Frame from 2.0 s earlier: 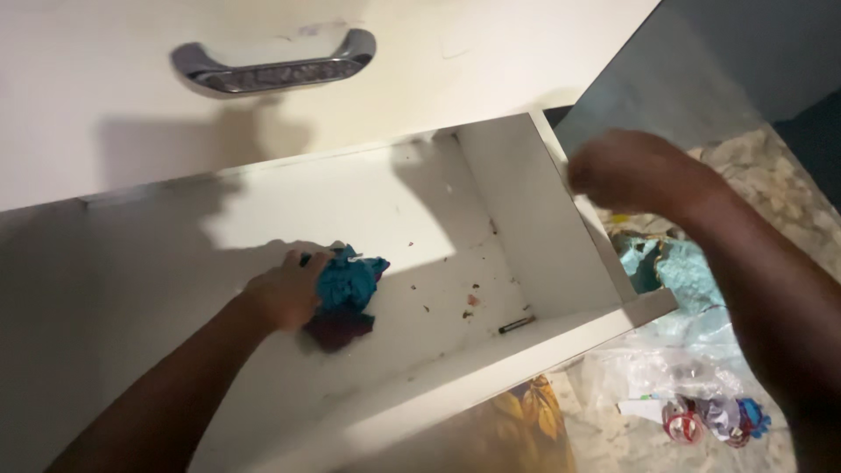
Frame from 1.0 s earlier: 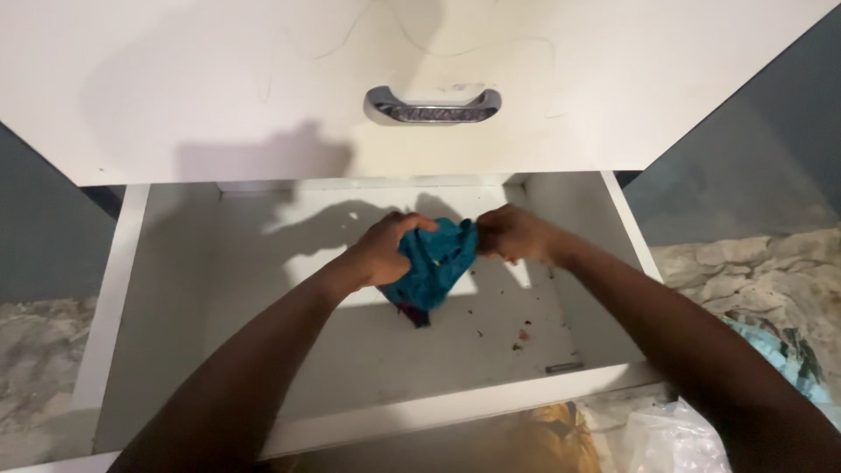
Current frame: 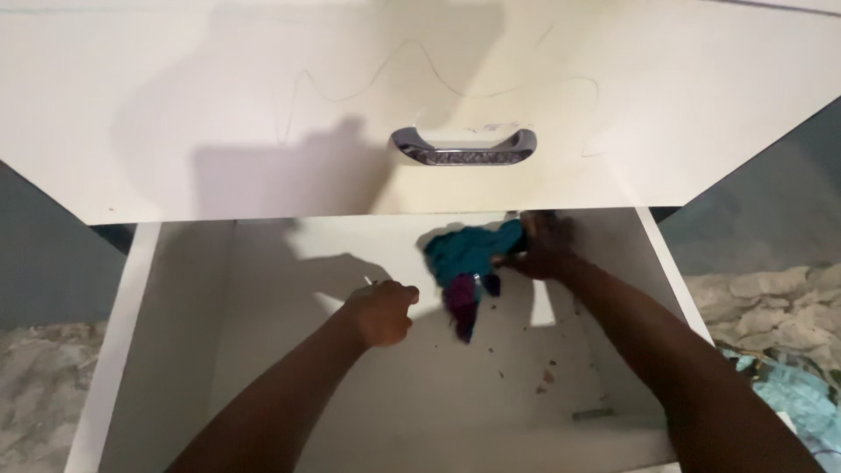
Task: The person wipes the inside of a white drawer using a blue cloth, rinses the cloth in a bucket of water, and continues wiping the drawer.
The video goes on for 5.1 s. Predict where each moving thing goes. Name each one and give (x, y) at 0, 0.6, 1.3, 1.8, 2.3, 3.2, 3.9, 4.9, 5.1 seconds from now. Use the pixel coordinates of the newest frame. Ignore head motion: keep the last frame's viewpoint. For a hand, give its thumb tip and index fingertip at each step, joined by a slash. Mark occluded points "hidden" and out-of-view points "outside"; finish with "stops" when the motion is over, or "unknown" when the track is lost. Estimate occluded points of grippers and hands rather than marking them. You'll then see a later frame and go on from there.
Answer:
blue and purple cloth: (468, 260) (472, 258) (482, 256) (504, 269) (515, 258) (560, 291) (563, 290) stops
left hand: (403, 323)/(408, 299) (405, 332)/(405, 313) (408, 333)/(412, 313) (423, 333)/(424, 318) (421, 334)/(429, 323) (452, 335)/(458, 318) (445, 340)/(450, 319) (449, 353)/(448, 327) (452, 352)/(450, 325)
right hand: (493, 264)/(514, 210) (496, 250)/(520, 207) (506, 252)/(522, 236) (534, 329)/(552, 293) (581, 253)/(590, 220) (640, 355)/(637, 349) (651, 361)/(648, 359) (666, 347)/(663, 331) (679, 376)/(682, 360)

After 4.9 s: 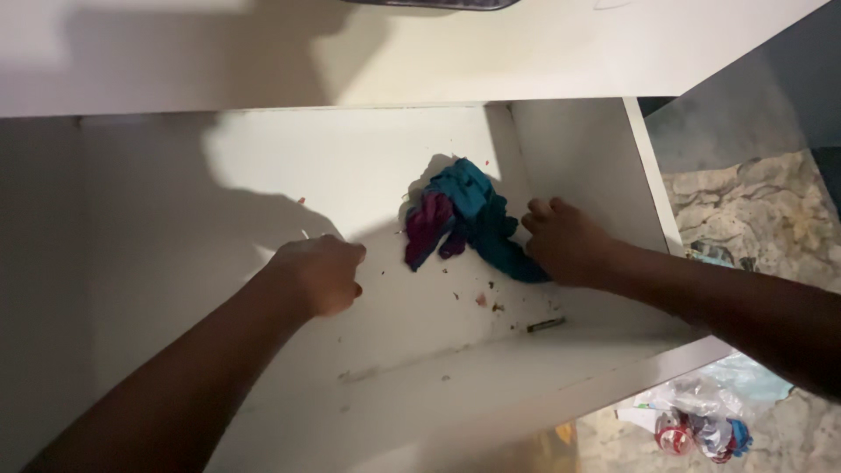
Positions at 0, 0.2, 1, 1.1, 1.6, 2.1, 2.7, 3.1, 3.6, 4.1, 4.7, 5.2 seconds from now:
blue and purple cloth: (464, 217) (466, 216) (469, 219) (468, 221) (451, 237) (459, 249) (437, 283) (427, 272) (453, 177) (387, 227) (471, 281) (442, 291)
left hand: (354, 291)/(349, 263) (358, 290)/(352, 261) (348, 276)/(349, 262) (344, 278)/(351, 263) (345, 278)/(348, 272) (346, 283)/(341, 276) (330, 272)/(334, 272) (338, 271)/(338, 257) (315, 267)/(321, 265) (335, 269)/(325, 257) (318, 266)/(318, 258) (314, 257)/(312, 250)
right hand: (551, 264)/(548, 250) (557, 288)/(558, 274) (514, 314)/(527, 314) (506, 320)/(516, 320) (456, 290)/(489, 303) (480, 204)/(480, 188) (470, 334)/(399, 265) (452, 296)/(399, 266) (462, 183)/(460, 129) (385, 276)/(368, 226) (469, 294)/(469, 234) (445, 308)/(451, 251)

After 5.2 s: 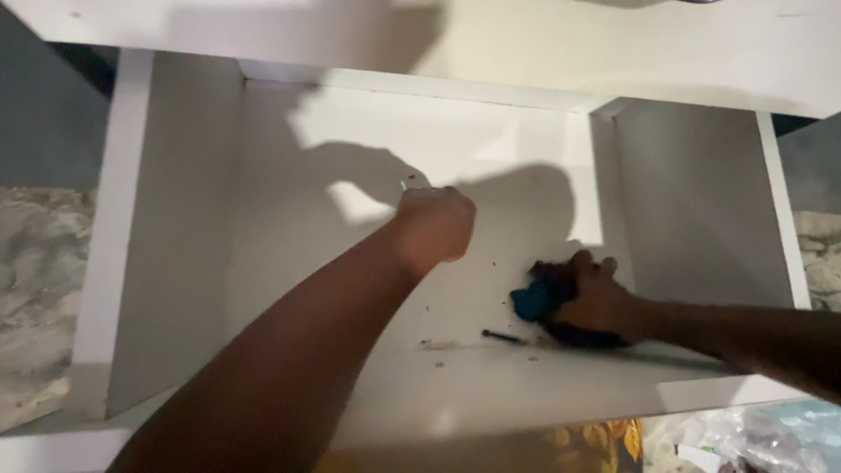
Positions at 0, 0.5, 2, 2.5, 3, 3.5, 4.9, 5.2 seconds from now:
blue and purple cloth: (552, 301) (477, 305) (417, 286) (425, 263) (425, 263) (425, 263) (383, 288) (348, 275)
small dark stick: (503, 338) (503, 338) (503, 338) (393, 323) (448, 246) (620, 255) hidden hidden
left hand: (440, 240)/(439, 234) (416, 230)/(422, 224) (414, 228)/(395, 219) (402, 215)/(396, 208) (395, 231)/(391, 216) (412, 241)/(399, 221) (368, 200)/(367, 188) (370, 199)/(365, 191)
right hand: (553, 318)/(568, 263) (482, 330)/(480, 247) (383, 284)/(346, 282) (408, 339)/(411, 331) (440, 269)/(426, 255) (573, 262)/(557, 251) (390, 283)/(324, 255) (366, 283)/(334, 265)

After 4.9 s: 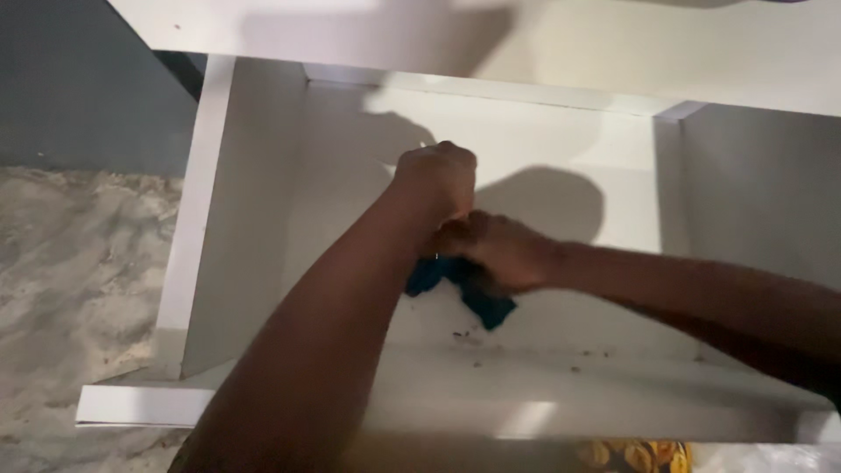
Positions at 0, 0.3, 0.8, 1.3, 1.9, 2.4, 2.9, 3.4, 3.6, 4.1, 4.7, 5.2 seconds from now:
blue and purple cloth: (463, 282) (427, 267) (438, 324) (434, 321) (502, 168) (540, 302) (651, 304) (545, 300) (500, 294) (487, 309) (478, 320) (505, 320)
left hand: (456, 197)/(455, 186) (457, 196)/(452, 188) (446, 200)/(456, 182) (453, 192)/(452, 183) (453, 191)/(454, 178) (449, 184)/(448, 186) (447, 178)/(445, 178) (443, 183)/(444, 181) (440, 183)/(440, 184) (438, 189)/(440, 186) (444, 189)/(442, 183) (438, 193)/(437, 187)
right hand: (472, 277)/(413, 246) (446, 276)/(417, 257) (484, 319)/(437, 336) (465, 316)/(414, 331) (514, 167)/(475, 140) (584, 312)/(526, 269) (643, 343)/(636, 270) (543, 344)/(556, 260) (498, 336)/(517, 253) (527, 339)/(450, 242) (512, 344)/(437, 344) (533, 352)/(505, 349)

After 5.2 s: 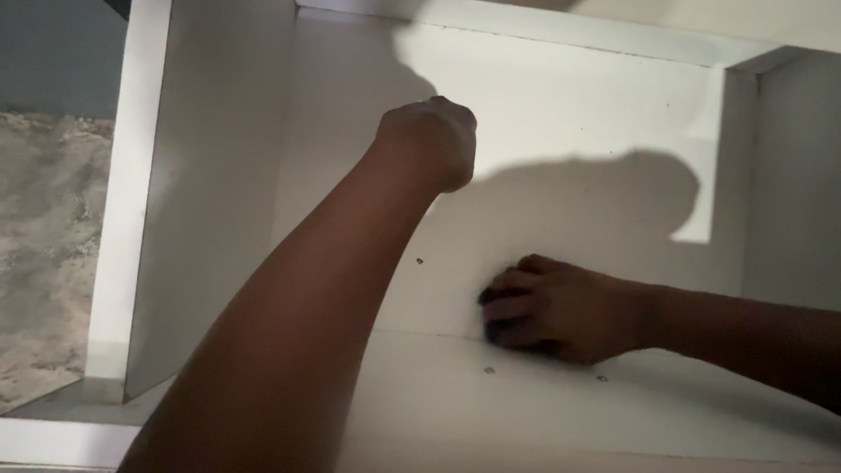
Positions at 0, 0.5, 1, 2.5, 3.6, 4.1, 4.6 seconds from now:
blue and purple cloth: (506, 313) (536, 277) (540, 277) (701, 186) (795, 198) (819, 175) outside
left hand: (442, 162)/(440, 154) (428, 162)/(430, 157) (432, 162)/(434, 156) (434, 154)/(443, 150) (548, 156)/(546, 152) (548, 147)/(564, 136) (537, 163)/(531, 157)
right hand: (538, 359)/(505, 351) (540, 293)/(496, 277) (566, 323)/(481, 273) (683, 170)/(673, 132) (811, 147)/(775, 144) outside/(811, 112) outside/(836, 97)

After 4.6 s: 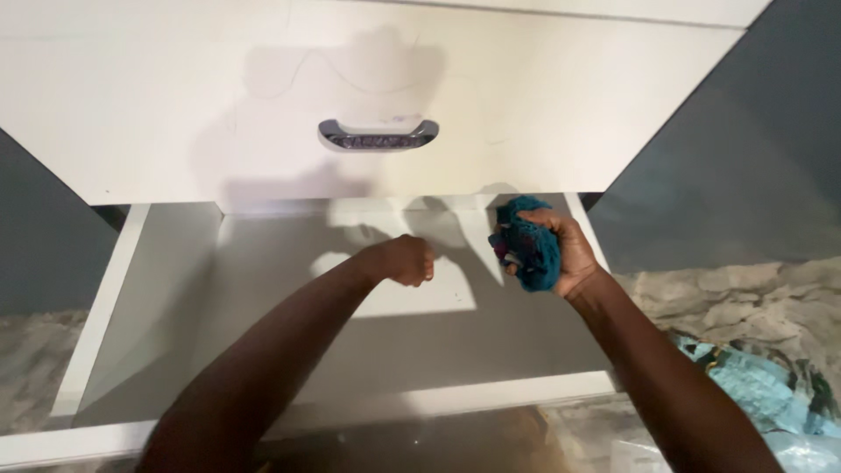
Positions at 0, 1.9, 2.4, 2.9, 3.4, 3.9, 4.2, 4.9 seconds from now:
blue and purple cloth: (527, 244) (488, 220) (324, 441) hidden outside outside outside outside
left hand: (416, 280)/(413, 278) (528, 308)/(548, 289) outside unknown
right hand: (526, 213)/(508, 212) (516, 231)/(485, 234) (292, 395)/(237, 401) unknown

